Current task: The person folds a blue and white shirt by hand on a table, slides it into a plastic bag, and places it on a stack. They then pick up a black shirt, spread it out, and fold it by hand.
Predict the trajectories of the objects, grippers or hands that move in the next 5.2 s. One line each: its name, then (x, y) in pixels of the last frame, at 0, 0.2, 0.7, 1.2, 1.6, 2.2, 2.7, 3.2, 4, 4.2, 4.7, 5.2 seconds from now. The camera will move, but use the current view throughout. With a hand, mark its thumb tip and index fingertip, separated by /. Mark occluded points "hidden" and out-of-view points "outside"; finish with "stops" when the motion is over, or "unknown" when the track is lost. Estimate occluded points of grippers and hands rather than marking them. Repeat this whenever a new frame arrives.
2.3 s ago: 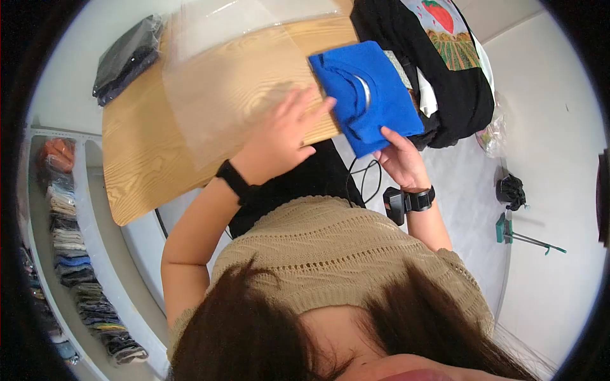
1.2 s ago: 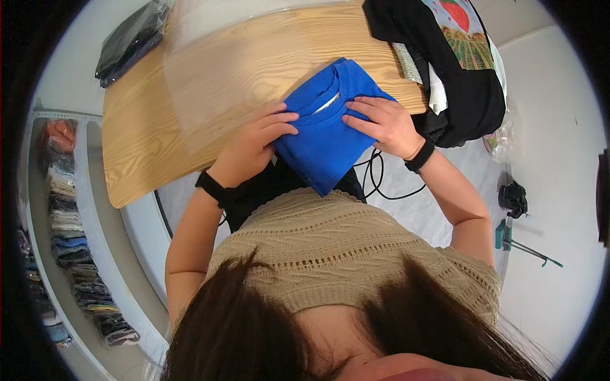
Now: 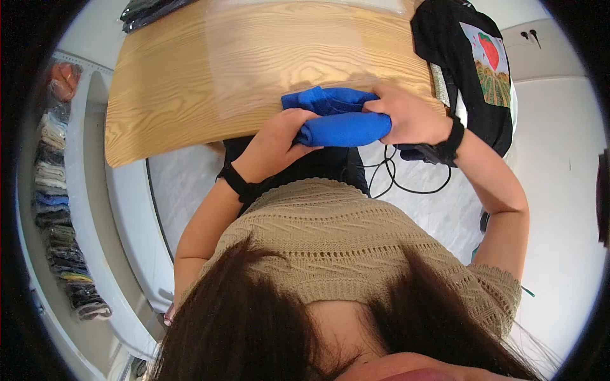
blue and white shirt: (338, 119) (337, 129) (423, 100) (337, 113) (334, 79) (335, 48) (360, 62) (354, 68) (345, 34) (331, 13) (319, 4) (322, 10)
clear plastic bag: (286, 57) (286, 57) (293, 47) (297, 45) (295, 31) (285, 29) (308, 40) (299, 45) (338, 52) (336, 46) (332, 51) (324, 68)
left hand: (317, 143)/(315, 117) (304, 158)/(317, 132) (269, 110)/(262, 78) (254, 85)/(268, 53) (260, 89)/(277, 51) (287, 84)/(300, 50) (334, 97)/(341, 69) (319, 109)/(328, 79) (319, 129)/(343, 102) (320, 133)/(340, 105) (292, 141)/(319, 115) (237, 111)/(229, 101)
right hand: (381, 135)/(370, 118) (382, 144)/(372, 129) (413, 144)/(426, 122) (370, 146)/(368, 126) (361, 113)/(360, 93) (352, 88)/(362, 76) (366, 74)/(379, 62) (367, 72)/(359, 74) (348, 46)/(336, 45) (329, 27)/(318, 22) (313, 17)/(302, 14) (404, 132)/(389, 130)

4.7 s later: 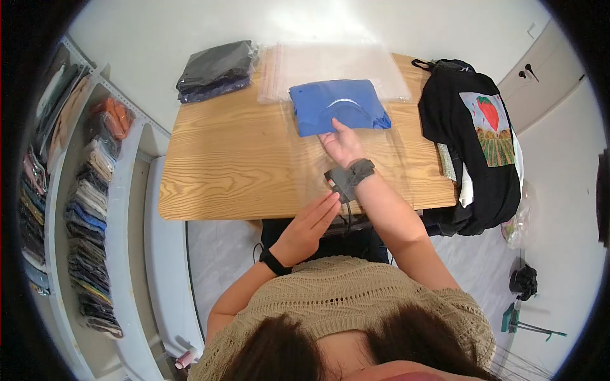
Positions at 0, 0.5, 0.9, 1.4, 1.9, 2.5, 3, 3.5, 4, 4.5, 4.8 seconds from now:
blue and white shirt: (338, 107) (339, 119) (342, 124) (337, 152) (335, 161) stops
clear plastic bag: (348, 152) (342, 167) (341, 173) (335, 201) (337, 197) (336, 168) (335, 163) (330, 159) (331, 155) stops
left hand: (319, 224)/(339, 205) (278, 198)/(272, 188) (290, 200)/(281, 179) (261, 218)/(268, 195) (269, 206)/(273, 203) (268, 164)/(270, 188) (270, 163)/(269, 184) (318, 185)/(330, 152) unknown
right hand: (336, 116)/(327, 113) (404, 214)/(393, 213) (405, 183)/(412, 169) (401, 211)/(404, 189) (399, 193)/(396, 195) (399, 175)/(393, 190) (337, 199)/(335, 175) (345, 180)/(342, 155) (343, 181)/(341, 155) (354, 169)/(349, 143) (355, 169)/(348, 143)

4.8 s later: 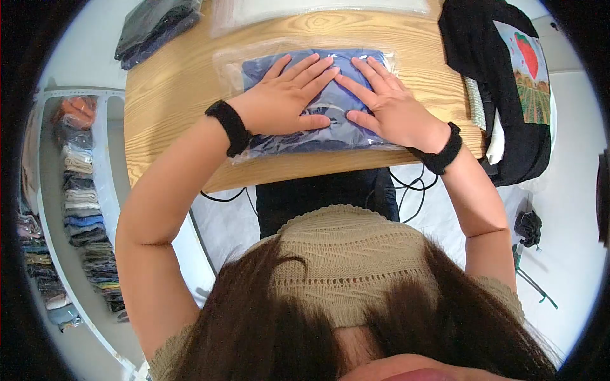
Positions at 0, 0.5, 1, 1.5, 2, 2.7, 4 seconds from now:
blue and white shirt: (319, 100) (319, 100) (318, 98) (330, 107) (303, 64) (300, 90) (278, 98)
clear plastic bag: (315, 97) (314, 98) (312, 103) (328, 115) (299, 68) (299, 101) (271, 108)
left hand: (322, 120)/(331, 70) (321, 120)/(332, 70) (258, 171)/(262, 125) (219, 144)/(229, 128) (192, 123)/(199, 98) (231, 132)/(233, 129) (209, 151)/(212, 150)
right hand: (352, 114)/(340, 77) (351, 115)/(340, 78) (357, 116)/(339, 79) (416, 127)/(396, 88) (368, 94)/(369, 89) (376, 106)/(364, 107) (329, 107)/(314, 113)

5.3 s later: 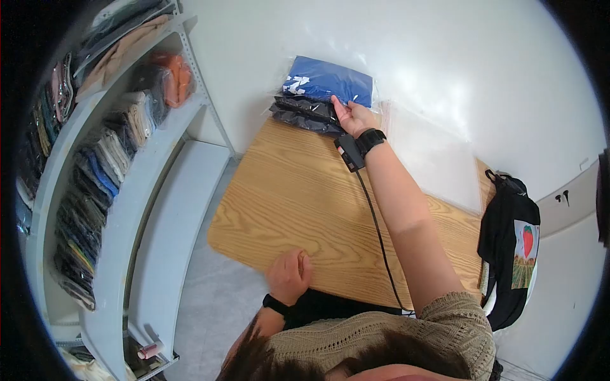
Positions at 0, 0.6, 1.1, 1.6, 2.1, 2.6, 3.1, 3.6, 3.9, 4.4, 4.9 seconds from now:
black shirt with strawberry print: (510, 252) (510, 252) (510, 252) (511, 258) (534, 268) (482, 307) (479, 313) (444, 282) (420, 263) (419, 267) (389, 258)
left hand: (304, 257)/(301, 253) (304, 253)/(299, 251) (301, 254)/(297, 248) (301, 255)/(296, 247) (298, 257)/(294, 251) (355, 293)/(355, 261) (300, 246)/(308, 224) (445, 81)/(435, 65) (447, 183)/(443, 167) (335, 276)/(335, 258) (303, 294)/(301, 290)
right hand: (351, 101)/(343, 100) (446, 140)/(430, 135) (519, 245)/(512, 240) (510, 231)/(510, 228) (589, 279)/(588, 275) unknown

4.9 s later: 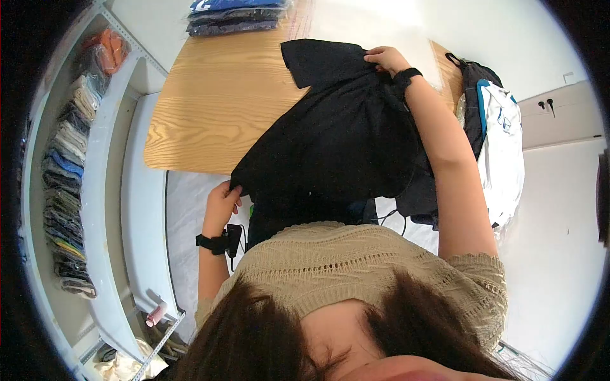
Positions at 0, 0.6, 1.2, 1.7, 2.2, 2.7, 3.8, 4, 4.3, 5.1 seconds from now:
black shirt with strawberry print: (334, 138) (358, 122) (365, 121) (359, 132) (370, 139) (381, 132) (341, 121) (347, 116) (354, 121) (373, 126)
left hand: (241, 190)/(240, 187) (188, 69)/(185, 80) (275, 42)/(280, 31) (258, 143)/(271, 111) (253, 131)/(267, 107) (245, 108)/(256, 93) (250, 61)/(251, 54) (251, 45)/(250, 43) (250, 50)/(252, 51) (255, 99)/(242, 103)
right hand: (363, 59)/(366, 54) (529, 84)/(528, 83) (462, 81)/(454, 69) (435, 169)/(444, 158) (495, 165)/(491, 164) (480, 165)/(479, 159) (425, 61)/(425, 62) (450, 53)/(448, 54) (466, 95)/(462, 93) (460, 88)/(458, 94)

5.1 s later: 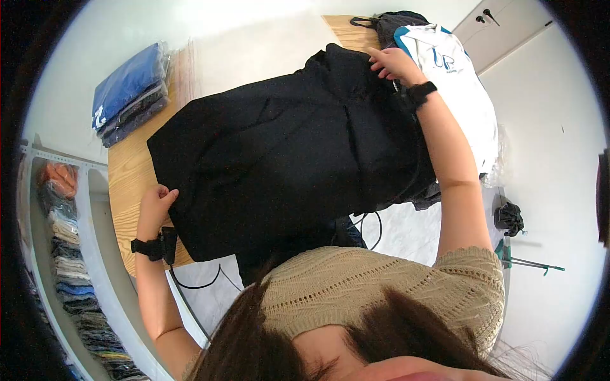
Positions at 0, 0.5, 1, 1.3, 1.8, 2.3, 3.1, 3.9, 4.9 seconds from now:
black shirt with strawberry print: (291, 152) (277, 149) (291, 150) (285, 179) (287, 196) (280, 198) (281, 221) (305, 224) (270, 272)
left hand: (175, 189)/(167, 197) (92, 155)/(102, 142) (142, 165)/(149, 150) (128, 201)/(123, 179) (195, 269)/(197, 255) (177, 247)/(173, 235) (142, 242)/(136, 227) (155, 265)/(149, 259) unknown
right hand: (368, 55)/(371, 62) outside (462, 10)/(453, 7) (496, 28)/(488, 24) (454, 134)/(449, 134) (437, 143)/(436, 141) (484, 115)/(476, 110) (450, 138)/(443, 131) (550, 121)/(540, 98)

